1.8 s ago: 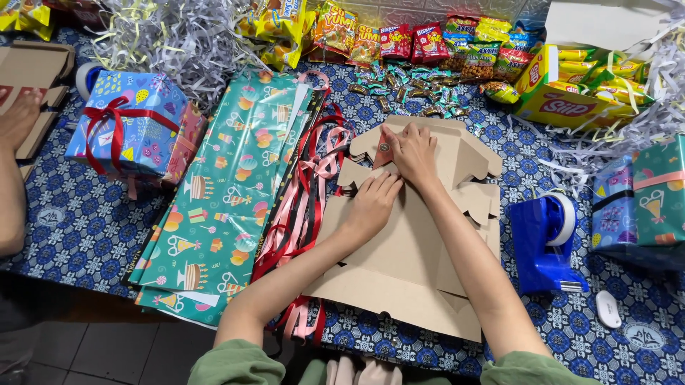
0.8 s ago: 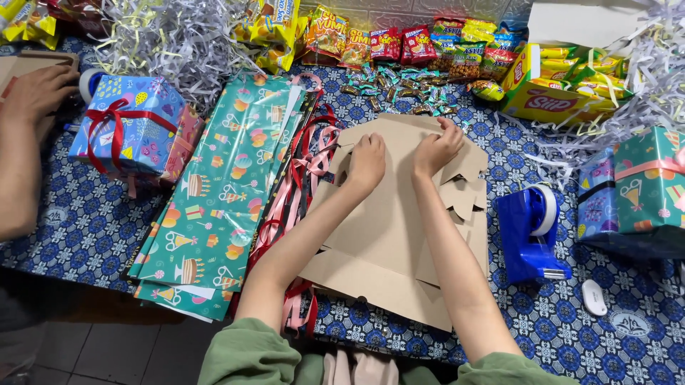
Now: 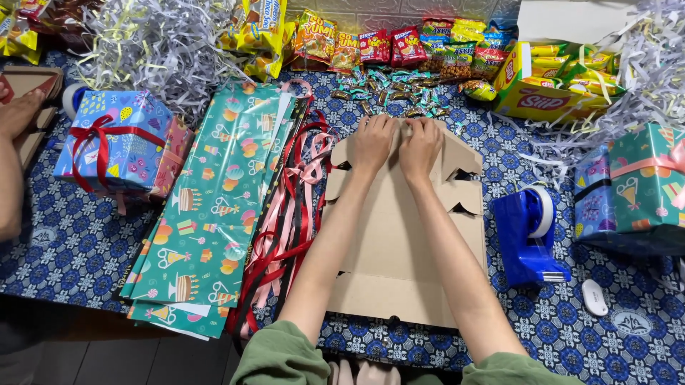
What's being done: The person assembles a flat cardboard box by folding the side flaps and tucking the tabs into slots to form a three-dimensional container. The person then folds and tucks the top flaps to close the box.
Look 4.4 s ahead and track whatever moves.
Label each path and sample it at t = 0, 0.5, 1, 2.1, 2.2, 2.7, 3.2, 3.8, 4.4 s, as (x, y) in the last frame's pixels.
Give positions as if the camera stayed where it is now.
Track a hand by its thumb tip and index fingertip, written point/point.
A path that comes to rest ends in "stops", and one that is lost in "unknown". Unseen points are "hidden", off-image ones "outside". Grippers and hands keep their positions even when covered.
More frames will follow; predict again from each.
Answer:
left hand: (395, 128)/(393, 121) (393, 134)/(391, 124) (390, 134)/(399, 130) (394, 143)/(398, 140) (400, 148)/(397, 139) (394, 151)/(394, 137) (391, 153)/(385, 138) (393, 151)/(377, 135) (390, 151)/(370, 133)
right hand: (414, 138)/(407, 125) (418, 138)/(408, 130) (414, 131)/(408, 133) (410, 153)/(404, 138) (409, 153)/(403, 138) (401, 150)/(410, 137) (408, 150)/(415, 137) (415, 152)/(427, 136) (418, 150)/(432, 136)

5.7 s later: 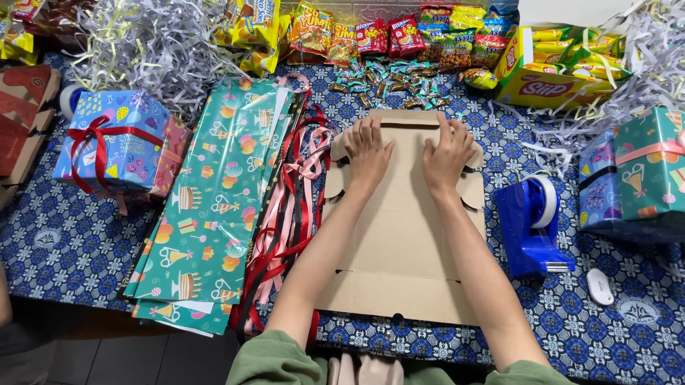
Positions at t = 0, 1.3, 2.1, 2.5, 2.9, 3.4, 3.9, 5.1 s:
brown cardboard box with red outside: (404, 216) (404, 214) (401, 214) (387, 209) (380, 221) (378, 249) (391, 308) (375, 191)
left hand: (392, 144)/(376, 119) (395, 139)/(381, 114) (389, 123)/(377, 120) (345, 103)/(336, 108) (321, 111)/(315, 117) (303, 146)/(298, 155) (250, 232)/(259, 231) (291, 172)/(292, 173)
right hand: (430, 143)/(442, 116) (417, 224)/(405, 225) (427, 231)/(418, 229) (470, 223)/(457, 221) (469, 224)/(523, 188) (478, 294)/(467, 283) (501, 319)/(482, 299) (409, 269)/(397, 233)

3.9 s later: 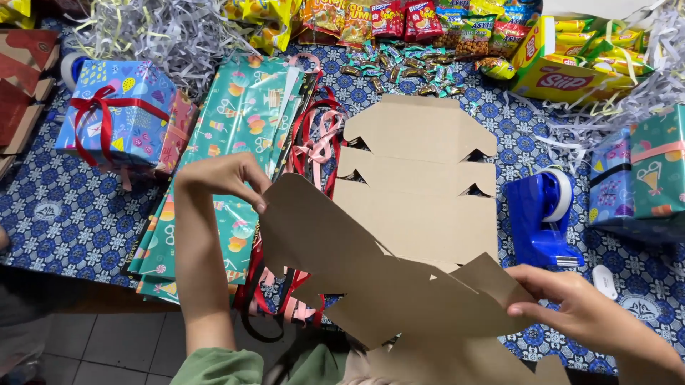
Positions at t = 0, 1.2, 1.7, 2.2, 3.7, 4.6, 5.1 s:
brown cardboard box with red outside: (401, 294) (385, 177) (388, 171) (397, 168) stops
left hand: (262, 212)/(270, 211) (300, 155)/(300, 156) (373, 193)/(376, 160) (423, 203)/(421, 202) (419, 221)/(425, 208) (413, 213)/(421, 206) (415, 213)/(422, 209)
right hand: (510, 309)/(491, 289) (416, 257)/(407, 221) (428, 212)/(423, 207) (499, 212)/(473, 199) (438, 213)/(441, 211) (456, 199)/(462, 199) (436, 205)/(444, 206)

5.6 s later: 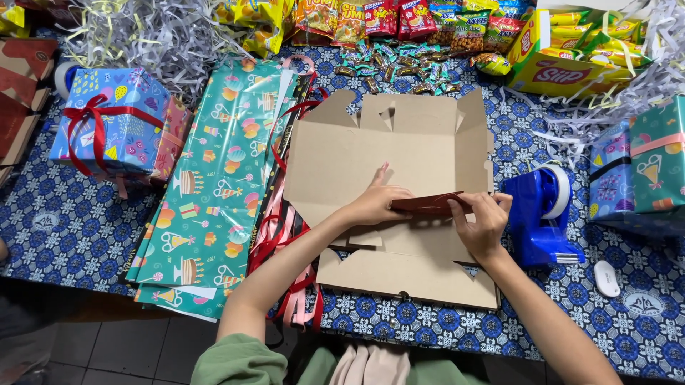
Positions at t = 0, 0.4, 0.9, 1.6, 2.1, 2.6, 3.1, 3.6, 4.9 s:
brown cardboard box with red outside: (392, 166) (391, 165) (392, 165) (389, 163) (390, 163) (389, 164) (398, 153) stops
left hand: (411, 217)/(419, 206) (415, 217)/(420, 209) (413, 221)/(414, 204) (411, 217)/(420, 209) (411, 216)/(420, 209) (413, 215)/(421, 208) (414, 197)/(419, 180) (412, 195)/(413, 195) (412, 187)/(411, 193)
right hand: (446, 199)/(455, 198) (444, 200)/(453, 198) (437, 203)/(447, 207) (436, 203)/(443, 206) (436, 200)/(443, 203) (435, 205)/(438, 184) (439, 198)/(455, 208) (435, 200)/(452, 204) (433, 197)/(438, 186)

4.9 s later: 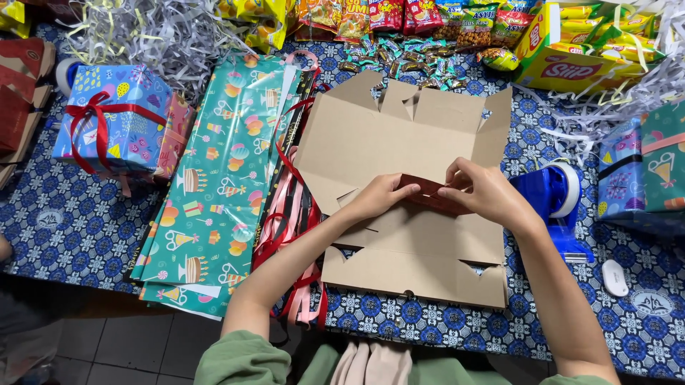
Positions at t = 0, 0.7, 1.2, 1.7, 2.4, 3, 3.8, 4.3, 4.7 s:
brown cardboard box with red outside: (401, 149) (399, 149) (400, 148) (402, 149) (402, 149) (405, 150) (406, 148) (416, 145) (430, 142)
left hand: (420, 185)/(419, 191) (418, 187)/(419, 194) (417, 188)/(418, 196) (398, 172)/(401, 160) (310, 151)/(292, 177) (330, 181)/(318, 179) (350, 178)/(353, 187) (373, 178)/(373, 189) (399, 187)/(399, 183)
right hand: (442, 195)/(447, 184) (426, 189)/(432, 177) (441, 198)/(442, 197) (439, 194)/(437, 186) (439, 194)/(439, 187) (440, 195)/(441, 189) (436, 193)/(438, 188) stops

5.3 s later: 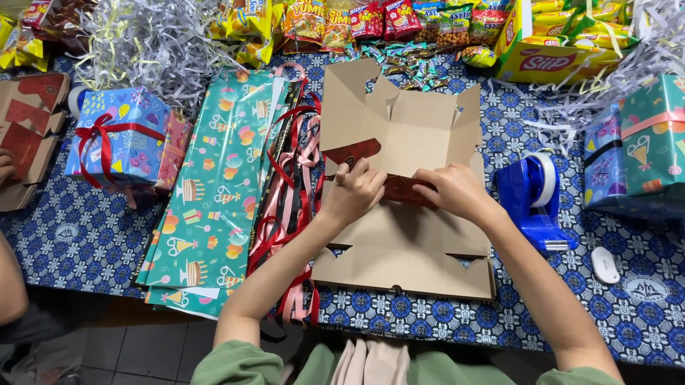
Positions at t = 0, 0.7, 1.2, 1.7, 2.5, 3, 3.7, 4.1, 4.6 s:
brown cardboard box with red outside: (405, 139) (415, 138) (419, 136) (426, 130) (410, 134) (390, 117) (381, 146) (389, 160) (449, 105)
left hand: (379, 183)/(376, 184) (393, 174)/(401, 182) (400, 183)/(403, 194) (392, 195)/(377, 183) (358, 152)/(349, 139) (340, 133)/(339, 132) (331, 123)/(332, 119) (341, 140)/(350, 136) (329, 123)/(327, 111)
right hand: (415, 189)/(418, 182) (421, 193)/(417, 187) (414, 194)/(415, 187) (405, 184)/(413, 180) (438, 193)/(441, 153) (506, 159)/(520, 140) (441, 160)/(450, 132) (431, 153)/(432, 160) (457, 151)/(482, 134)

